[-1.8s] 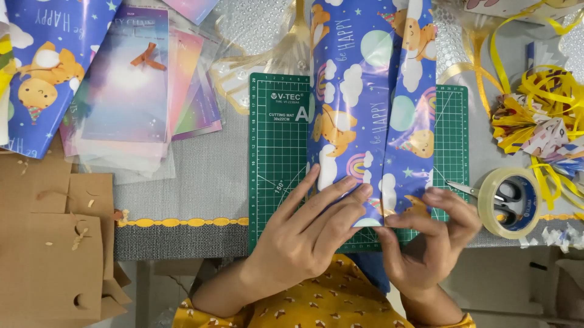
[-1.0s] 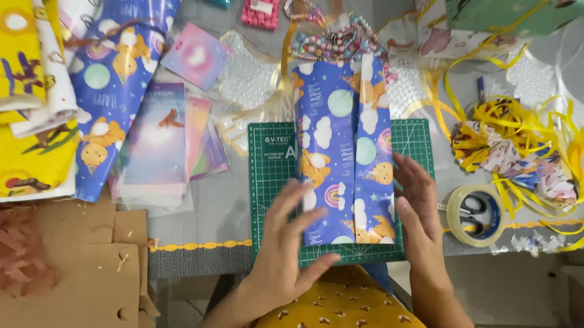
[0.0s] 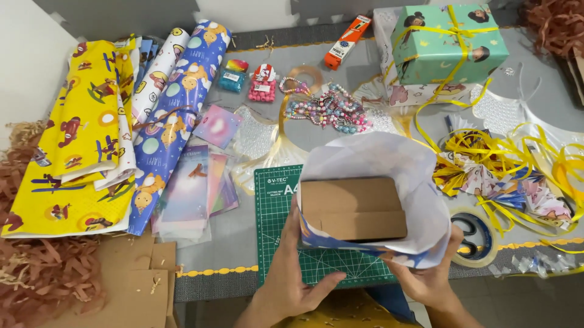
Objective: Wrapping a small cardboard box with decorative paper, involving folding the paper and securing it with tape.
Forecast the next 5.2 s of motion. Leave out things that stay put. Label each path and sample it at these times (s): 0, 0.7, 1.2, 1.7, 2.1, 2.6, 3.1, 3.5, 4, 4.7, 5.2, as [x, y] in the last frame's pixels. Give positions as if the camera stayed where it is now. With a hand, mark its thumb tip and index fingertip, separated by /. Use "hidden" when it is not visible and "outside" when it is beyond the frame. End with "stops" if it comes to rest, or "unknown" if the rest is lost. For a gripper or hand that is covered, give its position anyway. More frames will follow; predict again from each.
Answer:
cardboard box in blue patterned wrapping paper: [360, 208] [354, 220] [357, 202] [360, 205] [359, 207] [360, 210] [360, 206] [359, 203] [359, 206] [361, 199] [370, 194]
left hand: [343, 274]/[296, 206] [326, 259]/[264, 189] [338, 246]/[312, 201] [332, 228]/[307, 195] [344, 233]/[304, 181] [303, 200]/[302, 175] [371, 271]/[352, 219] [386, 268]/[372, 227] [384, 251]/[363, 216] [398, 267]/[369, 221] [362, 257]/[361, 234]
right hand: [390, 254]/[439, 233] [376, 255]/[400, 209] [376, 244]/[370, 224] [372, 223]/[389, 195] [365, 227]/[375, 204] [379, 214]/[385, 193] [377, 217]/[402, 182] [377, 211]/[407, 170] [380, 219]/[377, 199] [394, 245]/[422, 201] [358, 270]/[403, 240]

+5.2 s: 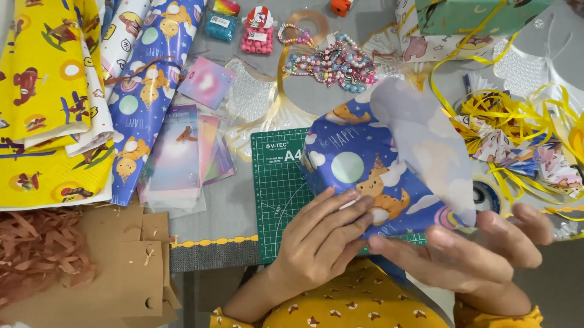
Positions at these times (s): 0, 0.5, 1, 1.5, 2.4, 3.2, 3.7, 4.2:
cardboard box in blue patterned wrapping paper: [381, 169] [384, 170] [383, 167] [379, 159] [355, 176] [355, 172] [359, 176] [363, 190]
left hand: [371, 238]/[371, 213] [360, 243]/[371, 226] [371, 235]/[373, 219] [323, 224]/[288, 195] [326, 218]/[299, 160] [316, 218]/[286, 157] [286, 195]/[290, 157] [303, 188]/[301, 164]
right hand: [364, 249]/[421, 222] [404, 264]/[381, 231] [468, 322]/[461, 279] [367, 219]/[437, 179] [321, 234]/[326, 196] [320, 224]/[324, 203] [357, 254]/[363, 230] [322, 179]/[308, 166]

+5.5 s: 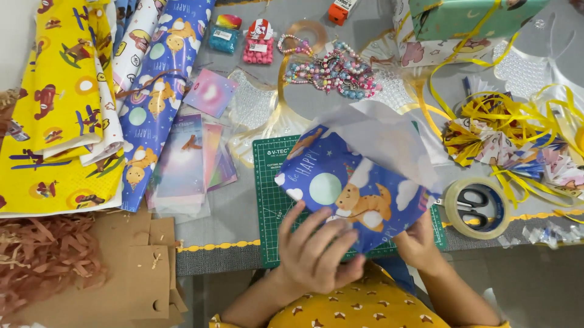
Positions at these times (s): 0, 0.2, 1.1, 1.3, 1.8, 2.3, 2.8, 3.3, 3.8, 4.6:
cardboard box in blue patterned wrapping paper: [358, 182] [372, 188] [397, 189] [401, 194] [402, 198] [401, 194] [378, 192] [370, 188] [365, 190] [362, 186]
left hand: [357, 253]/[344, 235] [371, 251]/[366, 227] [341, 230]/[328, 210] [337, 242]/[336, 226] [366, 257]/[349, 217] [375, 248]/[381, 215] [358, 245]/[354, 239] [353, 243]/[345, 240] [344, 239]/[331, 227] [350, 247]/[359, 223]
right hand: [408, 226]/[431, 201] [403, 234]/[416, 242] [364, 250]/[365, 218] [365, 256]/[367, 230] [375, 267]/[379, 253] [359, 281]/[369, 273] [368, 272]/[386, 236] [375, 235]/[408, 201] [355, 194]/[389, 181] [361, 160]/[392, 177]

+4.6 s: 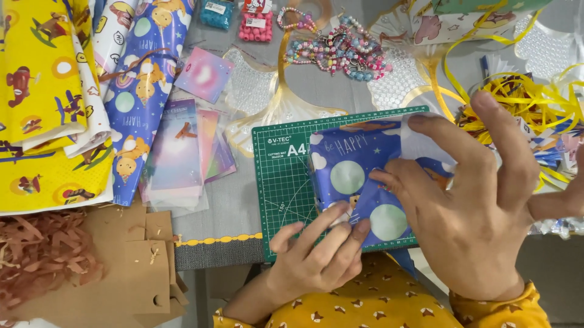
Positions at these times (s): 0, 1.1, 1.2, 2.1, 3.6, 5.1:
cardboard box in blue patterned wrapping paper: [370, 184] [330, 186] [324, 191] [319, 195] [344, 145] [317, 188]
left hand: [355, 249]/[365, 222] [377, 227]/[371, 209] [362, 233]/[367, 213] [370, 239]/[356, 177] [262, 177]/[251, 130] [369, 241]/[352, 229]
right hand: [369, 156]/[403, 176] [385, 209]/[378, 175] [388, 215]/[392, 172] [366, 216]/[362, 202] [419, 168]/[418, 151] [368, 238]/[365, 232]

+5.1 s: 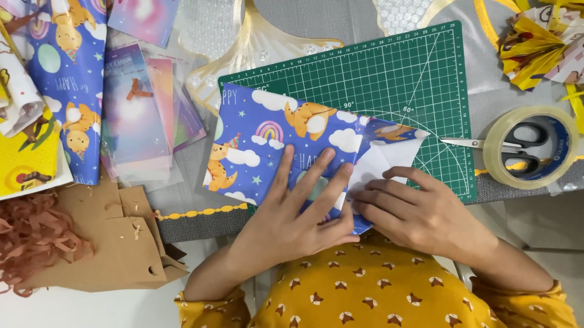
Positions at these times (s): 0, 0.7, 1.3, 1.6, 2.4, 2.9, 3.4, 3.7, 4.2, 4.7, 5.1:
left hand: [364, 221]/[343, 209] [348, 208]/[340, 213] [370, 241]/[337, 210] [344, 208]/[341, 210] [350, 245]/[325, 197] [348, 247]/[338, 188] [329, 214]/[334, 149] [341, 176]/[350, 121] [347, 188]/[350, 117] [356, 184]/[351, 119] [346, 183]/[352, 119]
right hand: [365, 214]/[362, 206] [381, 235]/[386, 214] [358, 222]/[346, 193] [372, 197]/[358, 172] [349, 205]/[349, 180] [346, 194]/[354, 172] [363, 209]/[361, 201] [376, 210]/[377, 212] [357, 199]/[363, 186] [369, 171]/[370, 168] [401, 203]/[374, 213]

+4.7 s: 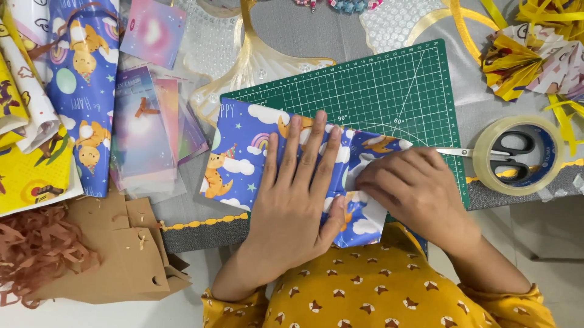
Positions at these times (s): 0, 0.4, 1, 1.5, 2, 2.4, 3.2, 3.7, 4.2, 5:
cardboard box in blue patterned wrapping paper: [299, 170] [300, 170] [303, 173] [304, 173] [304, 173] [305, 174] [310, 175] [314, 171] [314, 171] [327, 161]
left hand: [347, 192]/[339, 131] [336, 191]/[340, 132] [341, 192]/[343, 133] [342, 192]/[344, 133] [341, 189]/[342, 134] [353, 225]/[334, 152] [354, 227]/[331, 132] [338, 190]/[321, 131] [327, 194]/[314, 143] [365, 187]/[337, 120]
right hand: [361, 180]/[362, 177] [391, 209]/[367, 220] [361, 186]/[349, 176] [355, 181]/[353, 168] [424, 177]/[418, 180] [415, 187]/[419, 133] [403, 155]/[401, 158] [457, 135]/[451, 141] [413, 242]/[449, 184] [413, 243]/[443, 190]

